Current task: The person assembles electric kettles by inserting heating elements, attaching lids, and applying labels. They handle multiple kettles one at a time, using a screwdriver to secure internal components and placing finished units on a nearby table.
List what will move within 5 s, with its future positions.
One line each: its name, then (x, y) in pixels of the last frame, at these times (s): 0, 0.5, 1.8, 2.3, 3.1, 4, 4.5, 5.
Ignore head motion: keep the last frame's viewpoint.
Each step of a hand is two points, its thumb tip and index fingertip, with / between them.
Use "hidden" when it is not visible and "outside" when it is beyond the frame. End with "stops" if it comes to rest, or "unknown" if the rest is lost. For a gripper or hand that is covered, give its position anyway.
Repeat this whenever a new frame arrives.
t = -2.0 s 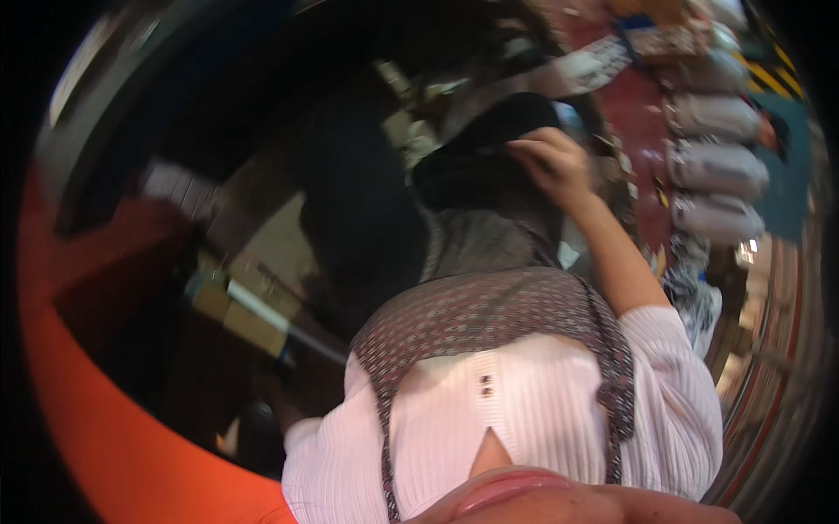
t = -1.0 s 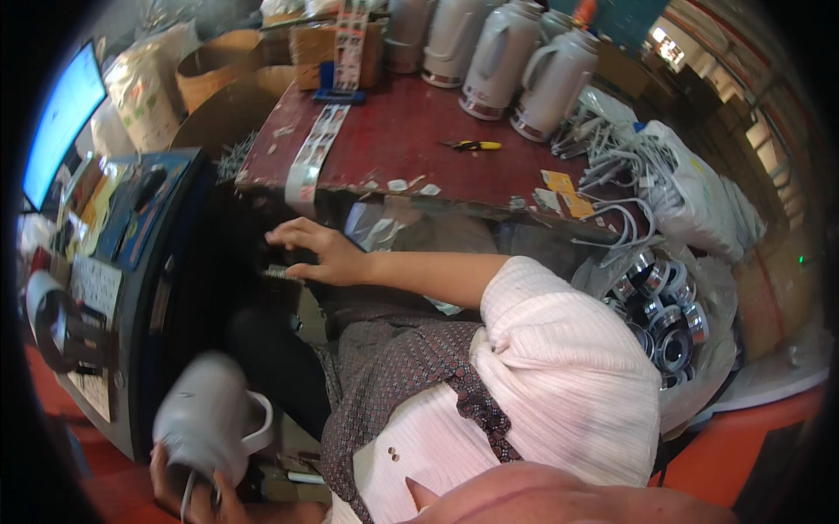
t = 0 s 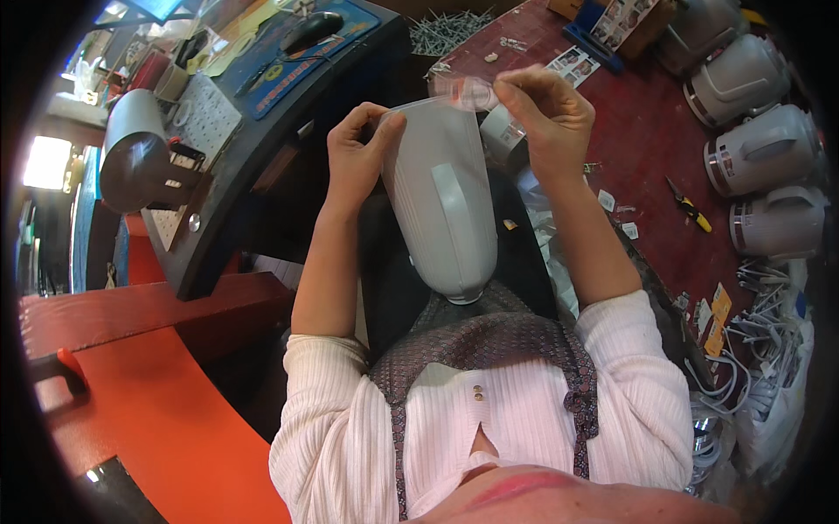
grey plastic kettle body: (442, 199) (446, 194) (457, 261) (445, 252) (446, 338) (475, 312) (471, 288) outside
yellow-handled pliers: (690, 207) (690, 207) (690, 207) (677, 181) (558, 301) (577, 327) (550, 358) (618, 293)
product label sticker: (465, 92) (430, 130) hidden (542, 227) hidden hidden hidden hidden
left hand: (402, 118)/(397, 123) (399, 117)/(401, 122) (287, 287)/(319, 258) (302, 295)/(309, 214) (489, 362)/(529, 226) (529, 349)/(575, 289) (503, 325)/(513, 318) (357, 5)/(323, 3)
right hand: (482, 87)/(482, 73) (458, 116)/(456, 110) (544, 208)/(546, 205) (667, 190)/(666, 181) (576, 311)/(568, 285) (583, 344)/(602, 339) (543, 341)/(540, 363) (637, 236)/(641, 233)

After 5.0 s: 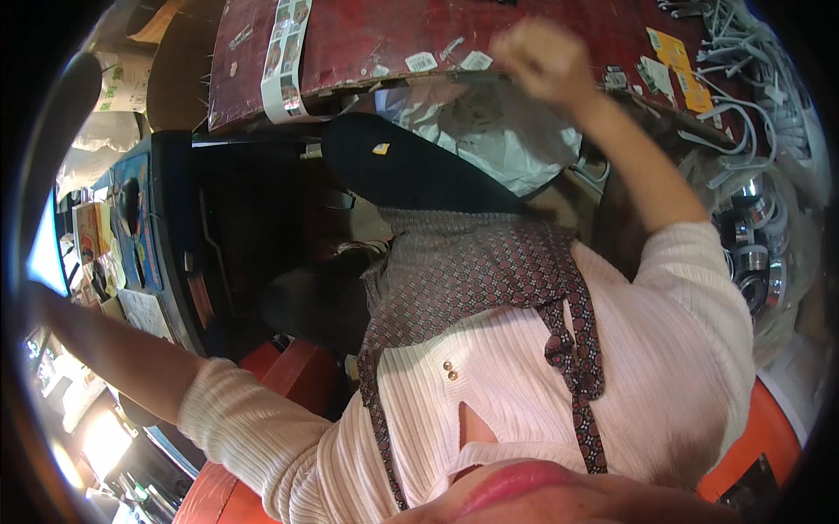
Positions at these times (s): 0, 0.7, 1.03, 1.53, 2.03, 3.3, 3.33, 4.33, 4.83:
grey plastic kettle body: (55, 151) (341, 253) (343, 311) (353, 356) (364, 329) (111, 201) (85, 209) (125, 374) (129, 389)
grey plastic kettle body: (133, 381) (133, 381) (133, 381) (133, 381) (133, 381) (133, 381) (132, 381) (198, 442) (197, 392)
yellow-handled pliers: (519, 130) outside stops
small white sealing ring: hidden hidden (452, 186) (342, 348) (380, 273) hidden hidden hidden hidden
left hand: (111, 193)/(100, 217) (359, 263)/(327, 281) (399, 311)/(279, 267) (411, 323)/(233, 330) (419, 284)/(261, 301) (161, 394)/(151, 403) (155, 396)/(147, 409) (239, 428)/(228, 435) (279, 359)/(243, 394)
right hand: (494, 59)/(499, 51) (497, 120)/(511, 111) (469, 212)/(467, 190) (368, 341)/(328, 368) (425, 282)/(403, 279) (152, 175)/(134, 169) (137, 185)/(120, 179) (142, 341)/(111, 355) (237, 361)/(182, 362)

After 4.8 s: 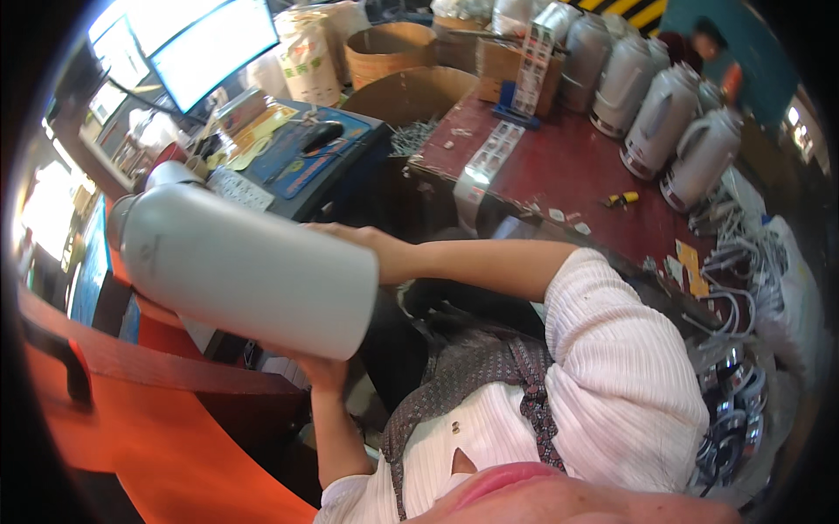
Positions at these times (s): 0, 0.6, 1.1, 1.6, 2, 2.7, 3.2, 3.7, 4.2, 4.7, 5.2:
grey plastic kettle body: (246, 271) (458, 280) (458, 278) (411, 297) (352, 332) (407, 280) (398, 261) (402, 275) (418, 263) (465, 300) (421, 281)
chrome-rimmed kettle base: hidden hidden hidden (569, 210) (513, 273) (503, 222) (506, 223) (522, 245) (518, 226) (562, 308) (479, 307)
left hand: (333, 330)/(267, 326) (369, 216)/(384, 217) (369, 223)/(384, 219) (304, 263)/(323, 255) (249, 349)/(260, 333) (296, 326)/(316, 308) (268, 304)/(280, 273) (276, 310)/(292, 285) (292, 302)/(306, 286) (356, 296)/(363, 254) (385, 260)/(375, 255)
right hand: (338, 278)/(304, 227) (737, 350)/(734, 356) (700, 381)/(697, 393) (616, 212)/(607, 215) (528, 292)/(524, 269) (500, 263)/(521, 197) (532, 194)/(508, 182) (570, 175)/(513, 152) (528, 277)/(539, 217) (557, 248)/(559, 240) (747, 320)/(751, 334)

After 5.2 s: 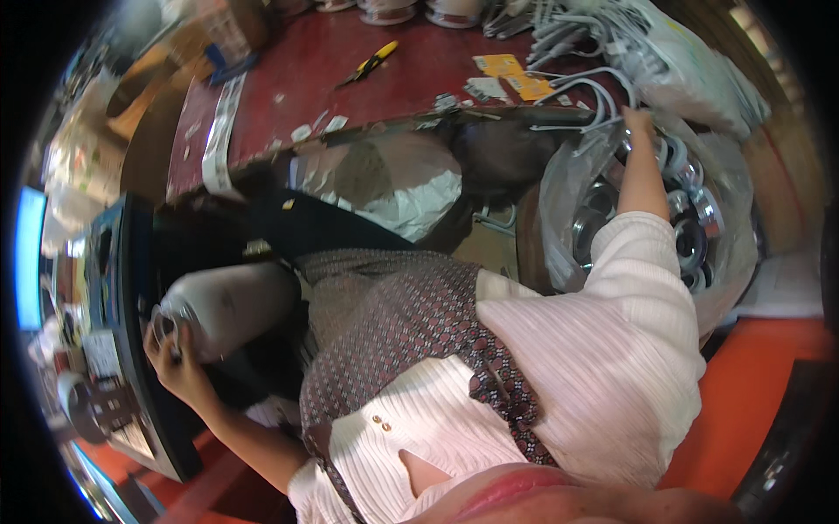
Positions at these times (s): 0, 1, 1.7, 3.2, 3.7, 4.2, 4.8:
grey plastic kettle body: (225, 310) (199, 313) (228, 301) (296, 45) outside outside outside
chrome-rimmed kettle base: (286, 288) hidden hidden (263, 153) hidden hidden hidden
grey U-shaped carry handle: (616, 89) (192, 240) (144, 289) hidden hidden hidden hidden
left hand: (181, 329)/(177, 329) (237, 317)/(224, 348) (233, 313)/(224, 311) (255, 305)/(231, 288) (437, 449)/(429, 453) (412, 473)/(408, 476) (421, 475)/(419, 478)
right hand: (627, 100)/(642, 111) (201, 170)/(219, 199) (214, 242)/(216, 253) (331, 13)/(338, 23) outside (316, 54)/(309, 53) (283, 94)/(276, 96)

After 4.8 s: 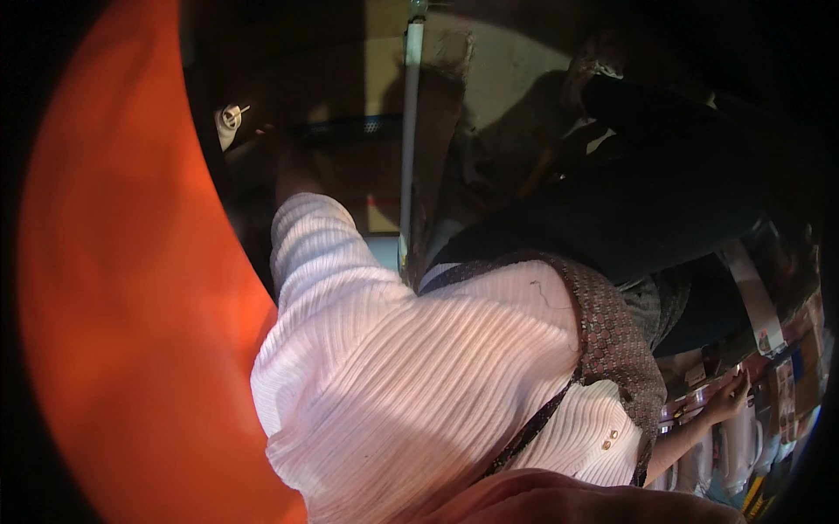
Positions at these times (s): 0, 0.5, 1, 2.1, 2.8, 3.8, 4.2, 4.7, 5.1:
grey plastic kettle body: hidden (388, 101) hidden (782, 345) (763, 284) (738, 401) (730, 410) (733, 398) (766, 394)
product label sticker: hidden hidden hidden hidden (777, 311) (774, 406) (768, 419) (770, 406) hidden
left hand: (330, 88)/(325, 81) (447, 65)/(442, 57) (281, 104)/(278, 94) (739, 264)/(741, 204) (823, 272)/(815, 249) (792, 402)/(792, 387) (780, 425)/(781, 407) (779, 402)/(783, 396) (750, 489)/(770, 466)
right hand: (741, 376)/(747, 370) (745, 359)/(750, 354) (745, 354)/(750, 350) (783, 403)/(788, 372) (774, 307)/(782, 314) (767, 424)/(773, 418) (760, 432)/(766, 426) (768, 424)/(768, 437) (770, 376)/(763, 349)

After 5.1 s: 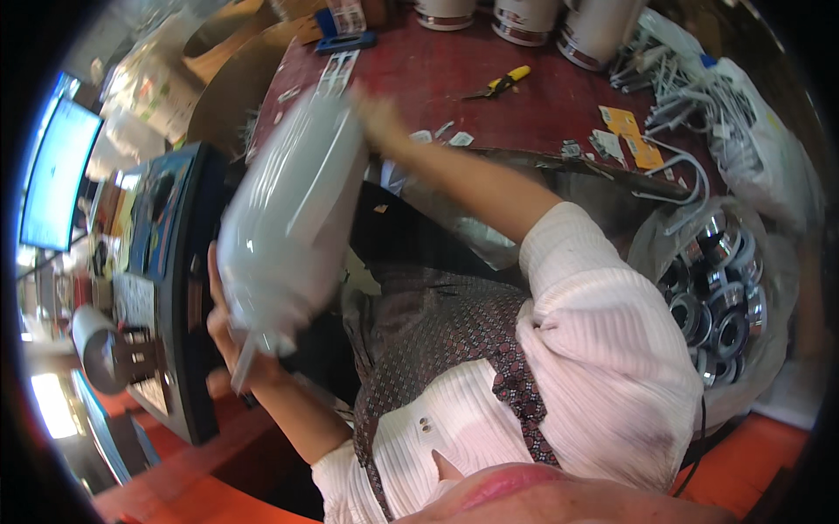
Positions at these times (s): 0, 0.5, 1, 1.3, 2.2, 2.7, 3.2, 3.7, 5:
grey plastic kettle body: (291, 220) (321, 271) (324, 313) (347, 350) (365, 306) (238, 207) (151, 257) (338, 289) (340, 328)
yellow-handled pliers: (499, 84) (490, 91) (377, 227) (363, 270) (478, 257) (488, 126) (515, 89) stops
small white sealing ring: hidden hidden hidden hidden hidden hidden hidden (459, 242) (340, 317)
left hand: (225, 360)/(214, 278) (247, 341)/(212, 282) (367, 323)/(261, 203) (394, 344)/(312, 207) (459, 305)/(454, 266) (242, 238)/(223, 229) (160, 301)/(140, 308) (374, 320)/(338, 301) (374, 322)/(296, 290)
right hand: (338, 104)/(346, 133) (498, 85)/(488, 76) (409, 217)/(390, 206) (397, 235)/(371, 242) (492, 257)/(510, 253) (489, 136)/(491, 143) (465, 205)/(469, 203) (467, 250)/(465, 242) (400, 339)/(351, 334)

